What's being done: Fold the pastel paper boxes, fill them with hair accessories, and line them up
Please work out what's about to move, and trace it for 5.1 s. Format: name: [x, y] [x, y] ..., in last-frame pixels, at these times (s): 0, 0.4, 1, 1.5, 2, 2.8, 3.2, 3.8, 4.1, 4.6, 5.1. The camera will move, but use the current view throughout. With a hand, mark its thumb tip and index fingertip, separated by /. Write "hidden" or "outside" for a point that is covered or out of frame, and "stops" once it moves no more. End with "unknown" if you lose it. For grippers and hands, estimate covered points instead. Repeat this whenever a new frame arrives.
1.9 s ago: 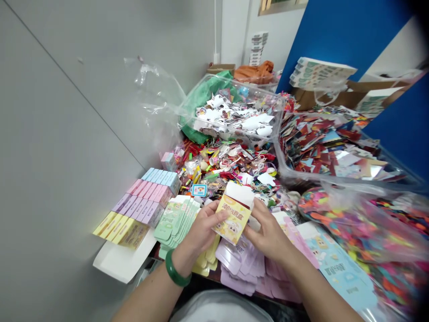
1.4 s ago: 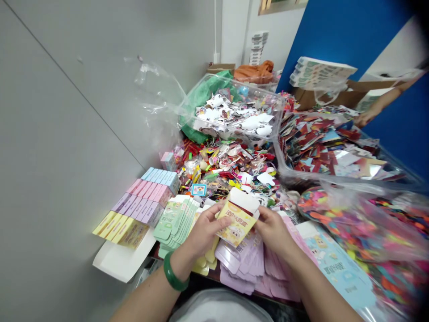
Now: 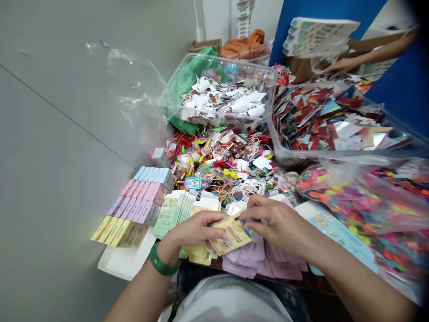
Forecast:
yellow paper box: [229, 235] [229, 231] [236, 220] [232, 217] [222, 217] [237, 221] [237, 220] [243, 223] [247, 226] stops
dark shiny packet: [245, 223] [242, 211] hidden hidden hidden hidden hidden hidden hidden hidden hidden
red hair accessory: hidden hidden hidden hidden [225, 164] [238, 218] [241, 221] [246, 226] [248, 229] hidden hidden
left hand: [231, 239]/[237, 230] [234, 230]/[230, 227] [246, 232]/[245, 222] [243, 228]/[239, 224] [223, 220]/[223, 208] [246, 228]/[244, 218] [245, 232]/[246, 219] [238, 226]/[245, 218] [241, 229]/[247, 222] [244, 237]/[242, 233] [245, 230]/[244, 230]
right hand: [248, 221]/[237, 225] [247, 219]/[238, 209] [249, 219]/[247, 234] [244, 214]/[250, 223] [227, 163]/[230, 165] [244, 215]/[236, 218] [245, 218]/[248, 229] [244, 223]/[240, 207] [255, 229]/[250, 221] [259, 238]/[251, 234] [255, 231]/[250, 231]

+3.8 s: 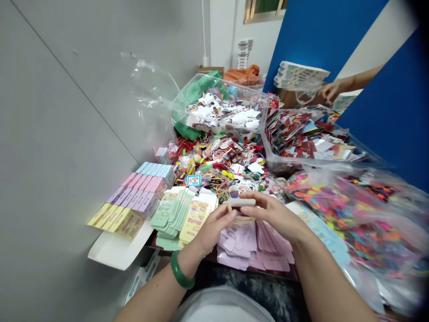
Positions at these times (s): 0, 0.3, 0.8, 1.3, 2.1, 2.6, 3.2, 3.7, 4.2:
yellow paper box: [240, 211] [243, 213] [244, 217] [244, 214] [197, 210] [132, 225] stops
yellow paper box: [196, 218] [196, 218] [196, 218] [196, 218] [196, 218] [196, 218] [196, 218] [196, 218] [207, 208]
left hand: [237, 212]/[242, 208] [239, 214]/[244, 211] [241, 222]/[239, 219] [242, 215]/[241, 216] [190, 214]/[187, 201] [127, 231]/[126, 230] [210, 229]/[190, 208] [216, 223]/[193, 200] [208, 215]/[208, 214]
right hand: [241, 208]/[237, 198] [251, 213]/[246, 210] [254, 223]/[247, 218] [250, 215]/[247, 215] unknown

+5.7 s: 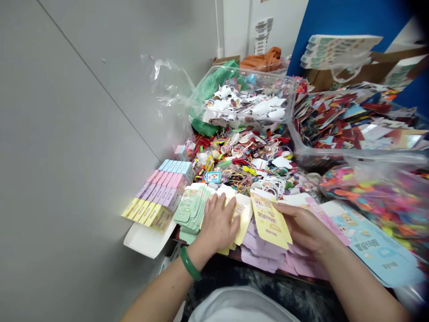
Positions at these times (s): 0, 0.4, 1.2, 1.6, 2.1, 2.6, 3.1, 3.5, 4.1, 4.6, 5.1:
yellow paper box: [270, 219] [270, 214] [258, 222] [270, 228] [263, 241] [263, 230] [261, 236] [275, 212] [252, 196] [259, 199] [263, 204]
cartoon trinket on white card: hidden hidden hidden hidden hidden hidden hidden hidden [288, 147] [271, 177] [273, 185]
left hand: [238, 216]/[235, 196] [238, 216]/[234, 193] [269, 229]/[278, 217] [288, 219]/[269, 200] [270, 199]/[256, 203] [288, 237]/[286, 228] [282, 222]/[280, 224] [268, 218]/[269, 205] [255, 200]/[249, 192] [264, 201]/[258, 191] [270, 202]/[264, 194]
right hand: [269, 205]/[260, 199] [268, 205]/[261, 200] [276, 204]/[276, 195] [284, 208]/[284, 198] [276, 212]/[275, 215] [285, 207]/[283, 206] [277, 208]/[271, 205] [276, 173]/[274, 181] [289, 148]/[287, 150] [277, 171]/[279, 177] [311, 133]/[314, 136]

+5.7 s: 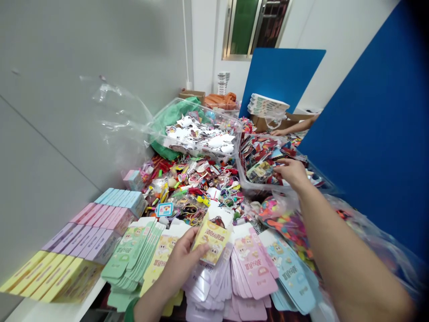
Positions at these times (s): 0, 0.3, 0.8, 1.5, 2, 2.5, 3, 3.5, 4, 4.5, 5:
yellow paper box: [212, 239] [214, 237] [219, 242] [213, 242] [216, 246] [221, 246] [217, 243] [209, 239] [199, 261] [179, 260] [182, 252]
blue-framed picture trinket: [164, 209] [164, 209] [164, 209] [164, 209] [164, 209] [164, 209] [164, 209] [164, 209] [164, 209] [170, 210] [180, 237]
shiny gold printed packet: [263, 170] [269, 162] [230, 221] hidden hidden hidden hidden hidden hidden hidden hidden
neon hair accessory: hidden hidden hidden [305, 203] [323, 203] [314, 195] [220, 223] hidden hidden hidden hidden
left hand: [211, 242]/[209, 232] [212, 242]/[211, 230] [217, 246]/[217, 233] [212, 240]/[210, 230] [215, 244]/[211, 232] [221, 246]/[217, 234] [216, 248]/[213, 233] [208, 247]/[206, 231] [196, 277]/[199, 253] [176, 272]/[182, 252] [181, 259]/[182, 245]
right hand: [272, 169]/[271, 165] [280, 165]/[279, 168] [236, 218]/[236, 222] [307, 210]/[311, 213] [321, 206]/[323, 205] [312, 199]/[312, 197] [225, 225]/[225, 225] [214, 226]/[211, 230] [180, 204]/[177, 208] [179, 206]/[173, 208] [188, 232]/[175, 226]

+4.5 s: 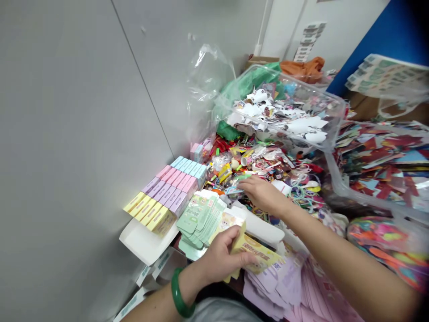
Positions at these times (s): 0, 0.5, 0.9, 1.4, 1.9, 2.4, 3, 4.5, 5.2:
yellow paper box: [257, 247] [257, 239] [254, 238] [253, 236] [253, 233] [269, 247] [284, 264] [291, 254] [291, 258]
blue-framed picture trinket: [234, 191] [269, 227] hidden hidden hidden hidden hidden hidden hidden
red hair accessory in clear wrapper: hidden hidden hidden [254, 175] [284, 171] [286, 234] [305, 248] hidden hidden
left hand: [261, 259]/[255, 238] [258, 246]/[254, 231] [258, 247]/[254, 232] unknown
right hand: [246, 190]/[237, 189] [285, 227]/[265, 213] [276, 212]/[269, 216] [256, 177]/[253, 176] [284, 181]/[288, 177] [294, 242]/[292, 241] [315, 256]/[314, 255] [318, 260]/[307, 252] [303, 271]/[299, 267]

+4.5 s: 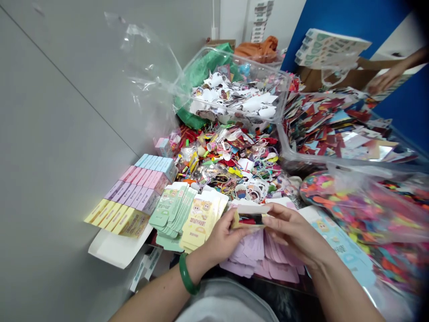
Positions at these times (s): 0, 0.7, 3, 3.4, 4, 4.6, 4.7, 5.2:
yellow paper box: [249, 219] [246, 223] [136, 224] stops
green paper box: [164, 206] [164, 206] [164, 206] [171, 204] [175, 202] [252, 237] [262, 235] [273, 231]
left hand: [253, 231]/[248, 211] [243, 233]/[241, 224] [185, 216]/[169, 203] [183, 214]/[177, 206] [186, 215]/[168, 191] [252, 252]/[264, 230] [261, 249]/[273, 227] [288, 226]/[271, 201]
right hand: [262, 217]/[260, 214] [254, 231]/[251, 228] unknown

